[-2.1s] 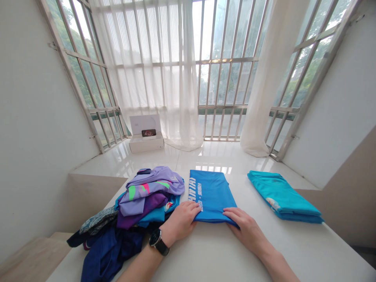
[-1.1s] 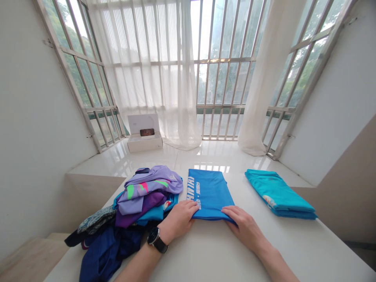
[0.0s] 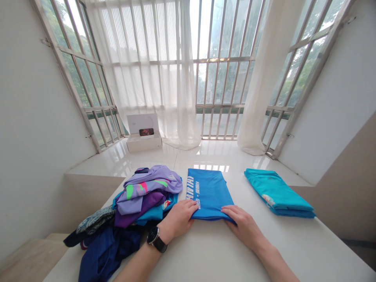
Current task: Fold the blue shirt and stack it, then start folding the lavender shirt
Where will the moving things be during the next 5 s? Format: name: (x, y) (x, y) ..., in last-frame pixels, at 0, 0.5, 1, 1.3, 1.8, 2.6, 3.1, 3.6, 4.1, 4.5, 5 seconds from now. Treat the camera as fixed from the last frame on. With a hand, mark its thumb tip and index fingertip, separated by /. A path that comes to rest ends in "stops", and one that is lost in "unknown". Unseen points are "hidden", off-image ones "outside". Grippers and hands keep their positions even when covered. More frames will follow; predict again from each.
blue shirt with white lettering: (209, 194) (209, 194) (209, 194) (209, 194) (209, 194) (209, 195) (209, 195) (209, 195) (209, 193) (212, 202) (212, 203)
right hand: (227, 218)/(220, 213) (227, 218)/(220, 212) (227, 218)/(221, 212) (227, 218)/(220, 213) (227, 218)/(220, 213) (227, 218)/(220, 214) (228, 220)/(220, 215) (228, 219)/(220, 215) (228, 217)/(222, 213) (226, 206)/(227, 212) (227, 208)/(232, 216)

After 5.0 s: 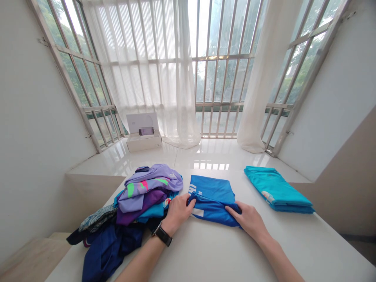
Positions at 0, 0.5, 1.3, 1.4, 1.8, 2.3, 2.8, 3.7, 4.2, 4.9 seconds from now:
blue shirt with white lettering: (213, 201) (214, 200) (221, 204) (220, 201) (215, 200) (218, 215) (219, 219) (218, 213) stops
left hand: (193, 199)/(189, 206) (191, 200)/(199, 195) (206, 215)/(210, 208) (202, 213)/(205, 205) (204, 217)/(200, 213) (214, 247)/(221, 234) (210, 248)/(210, 240) (198, 217)/(204, 216) (201, 212)/(196, 216) (207, 217)/(204, 217)
right hand: (227, 205)/(232, 213) (231, 203)/(234, 200) (227, 210)/(230, 208) (221, 218)/(225, 223) (224, 223)/(223, 225) (247, 217)/(239, 205) (246, 257)/(239, 241) (240, 224)/(240, 228) (239, 219)/(245, 232) (241, 225)/(239, 225)

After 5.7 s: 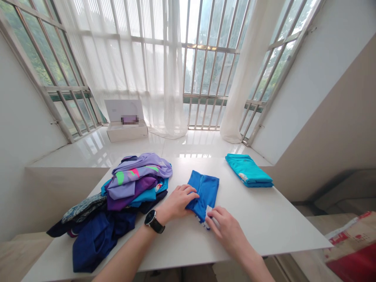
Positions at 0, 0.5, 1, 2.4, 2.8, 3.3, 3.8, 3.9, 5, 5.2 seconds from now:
blue shirt with white lettering: (203, 196) (205, 201) (208, 201) (209, 207) stops
left hand: (195, 212)/(201, 200) (191, 193)/(183, 197) (195, 202)/(195, 200) (189, 205)/(181, 212) (188, 207)/(190, 203) (192, 222)/(196, 221) (188, 202)/(192, 202) (186, 200)/(192, 197) (186, 203)/(190, 205) (186, 204)/(190, 205)
right hand: (208, 217)/(207, 220) (220, 202)/(217, 199) (202, 207)/(197, 192) (224, 206)/(232, 215) (225, 207)/(230, 212) (214, 212)/(219, 216) (213, 213)/(220, 217) (214, 213)/(220, 217) (201, 215)/(199, 206) (205, 202)/(202, 192)

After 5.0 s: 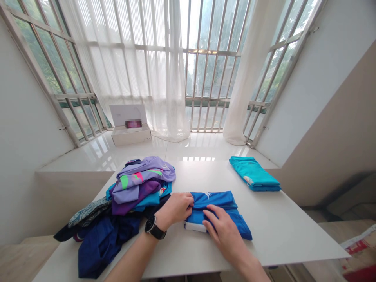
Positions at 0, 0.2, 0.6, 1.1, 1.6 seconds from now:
left hand: (189, 208)/(193, 209) (189, 208)/(193, 209) (188, 208)/(192, 209) (188, 207)/(192, 209) (197, 211)/(190, 207)
right hand: (205, 220)/(202, 210) (209, 207)/(206, 196) (228, 202)/(220, 198) (237, 208)/(228, 209) (220, 221)/(218, 208)

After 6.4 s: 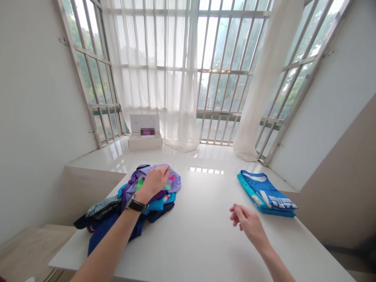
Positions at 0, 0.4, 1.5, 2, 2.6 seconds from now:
lavender shirt with neon print: (157, 180) (230, 223) (210, 235) (217, 267) (256, 258)
left hand: (170, 172)/(170, 174) (223, 219)/(225, 221) (224, 238)/(240, 224) outside/(205, 274) (227, 225)/(235, 227)

